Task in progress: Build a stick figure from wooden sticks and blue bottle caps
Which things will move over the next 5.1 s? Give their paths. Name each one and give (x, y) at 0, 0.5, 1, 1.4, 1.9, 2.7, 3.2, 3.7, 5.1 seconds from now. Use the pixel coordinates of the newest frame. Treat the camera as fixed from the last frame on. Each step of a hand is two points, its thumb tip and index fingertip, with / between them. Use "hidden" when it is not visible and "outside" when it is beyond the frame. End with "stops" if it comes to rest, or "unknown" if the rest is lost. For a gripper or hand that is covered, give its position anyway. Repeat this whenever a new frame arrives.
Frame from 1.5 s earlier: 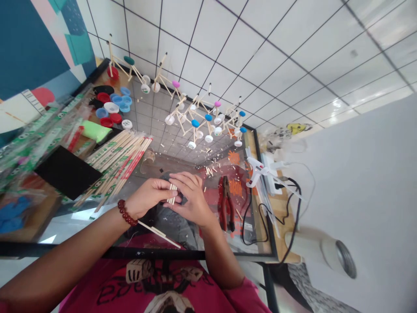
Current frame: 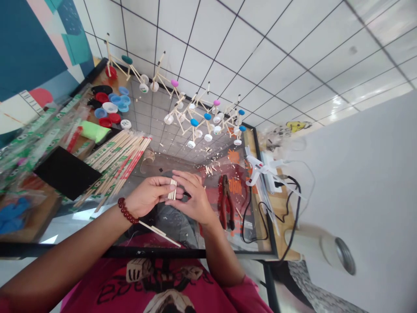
bundle of short wooden sticks: (173, 190) (171, 189) (171, 188) (170, 187) (163, 177) (171, 182) (169, 182) (170, 183) (163, 179)
red-handled pliers: (225, 201) (225, 201) (225, 201) (225, 201) (225, 201) (208, 207) (189, 208) (189, 208) (222, 199)
black marker pen: (185, 197) (185, 197) (182, 197) (184, 194) (196, 201) hidden hidden hidden (198, 205)
left hand: (181, 188)/(178, 187) (181, 190)/(178, 186) (182, 189)/(177, 188) (179, 187)/(177, 183) (173, 176)/(169, 173) (173, 182)/(175, 181) (173, 185)/(175, 184) (173, 186)/(176, 187) (172, 178)/(169, 175)
right hand: (166, 198)/(167, 176) (166, 199)/(170, 172) (163, 200)/(169, 172) (167, 196)/(173, 171) (192, 198)/(195, 190) (200, 219)/(196, 217) (181, 226)/(177, 215) (185, 223)/(179, 223) (218, 205)/(223, 202)

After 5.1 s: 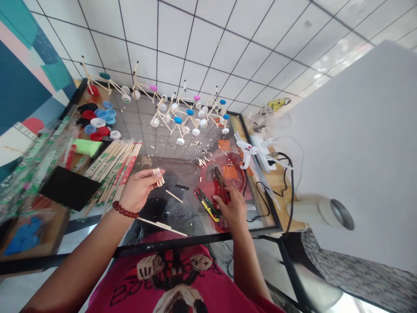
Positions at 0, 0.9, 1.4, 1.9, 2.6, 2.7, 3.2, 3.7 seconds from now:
bundle of short wooden sticks: (158, 177) (168, 188) (170, 189) (172, 192) (172, 188) (170, 185) (147, 178) hidden
left hand: (167, 174)/(163, 173) (177, 187)/(170, 187) (179, 188)/(174, 188) (181, 187)/(180, 191) (178, 192)/(176, 195) (173, 187)/(172, 190) (145, 180)/(146, 182) (146, 178)/(147, 177)
right hand: (217, 193)/(221, 190) (162, 205)/(160, 174) (162, 201)/(160, 180) (164, 204)/(164, 183) (166, 198)/(163, 186) (166, 198)/(164, 183) (181, 188)/(181, 189) (172, 197)/(177, 198)

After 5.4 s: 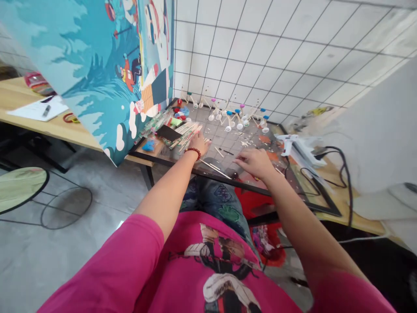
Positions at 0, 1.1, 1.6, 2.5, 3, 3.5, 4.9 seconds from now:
left hand: (210, 139)/(206, 135) (170, 192)/(166, 193) (204, 141)/(204, 143) (210, 139)/(210, 144) (208, 138)/(211, 142) (210, 141)/(211, 146) (221, 147)/(220, 151)
right hand: (234, 160)/(237, 161) (244, 170)/(240, 173) (225, 154)/(225, 154) (224, 153)/(221, 155) (228, 149)/(222, 150) (229, 150)/(220, 149) (231, 148)/(226, 149)

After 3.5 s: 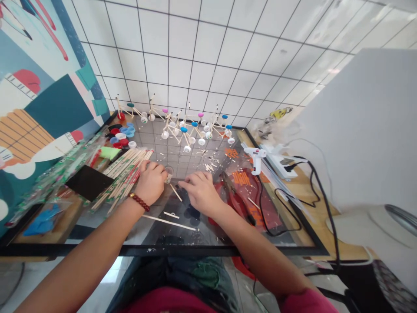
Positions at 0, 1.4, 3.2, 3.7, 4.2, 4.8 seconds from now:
short wooden stick: (171, 215) (171, 215) (171, 215) (171, 215) (171, 215) (178, 179)
left hand: (162, 176)/(166, 181) (178, 183)/(177, 189) (184, 180)/(187, 173) unknown
right hand: (188, 186)/(177, 185) (190, 183)/(185, 185) (226, 172)/(216, 176) (234, 274)/(244, 301) unknown

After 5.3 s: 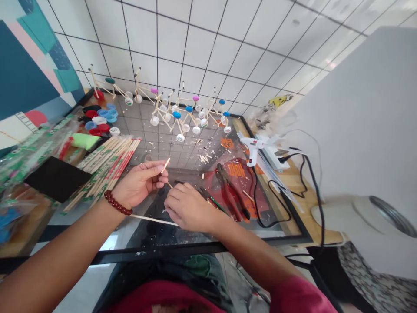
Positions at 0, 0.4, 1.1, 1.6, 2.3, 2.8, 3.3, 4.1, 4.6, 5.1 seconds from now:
medium wooden stick: (171, 185) (171, 185) (171, 185) (172, 187) (161, 182) (162, 194) (162, 194) (162, 194) (162, 194) (170, 189)
short wooden stick: (166, 166) (179, 179) (178, 179) (157, 218) (157, 218) (157, 218) (157, 218) (159, 219) hidden hidden
left hand: (168, 169)/(167, 165) (181, 182)/(175, 179) (168, 167)/(163, 167) (163, 180)/(175, 182) (156, 169)/(156, 170) (141, 168)/(131, 176) (138, 165)/(133, 173) (156, 212)/(158, 214) (164, 205)/(166, 205) (166, 189)/(165, 192)
right hand: (167, 208)/(169, 209) (182, 178)/(179, 175) (183, 186)/(183, 192) (188, 176)/(193, 186) (186, 180)/(185, 183) (189, 178)/(186, 181) (173, 193)/(174, 193) (173, 231)/(181, 226) (176, 226)/(183, 230) (177, 196)/(180, 197)

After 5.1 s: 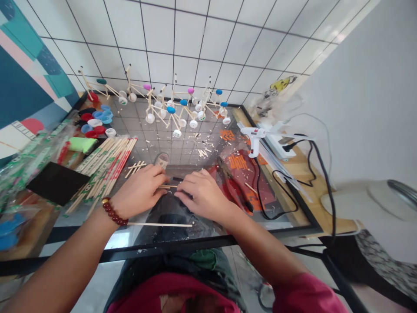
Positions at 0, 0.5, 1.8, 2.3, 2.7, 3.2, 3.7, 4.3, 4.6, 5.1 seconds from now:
medium wooden stick: (169, 186) (173, 189) (166, 182) (165, 175) (168, 178) (165, 177) (155, 170) (135, 157) (91, 142) (162, 183)
short wooden stick: hidden hidden (169, 178) (171, 178) (171, 185) (169, 196) (169, 196) (169, 195) (170, 196) (175, 179)
left hand: (164, 186)/(164, 189) (164, 187)/(165, 193) (173, 183)/(172, 170) (174, 177)/(165, 168) (179, 178)/(171, 172) (175, 172)/(174, 168) (165, 164)/(162, 156) (132, 139)/(129, 148) (80, 117)/(90, 143) (170, 171)/(164, 174)
right hand: (176, 192)/(179, 194) (181, 189)/(181, 194) (179, 184)/(174, 184) (176, 185)/(174, 184) (166, 196)/(171, 189) (178, 181)/(176, 180) (192, 180)/(178, 180) (170, 200)/(166, 189) (169, 204)/(165, 192) (175, 186)/(170, 171)

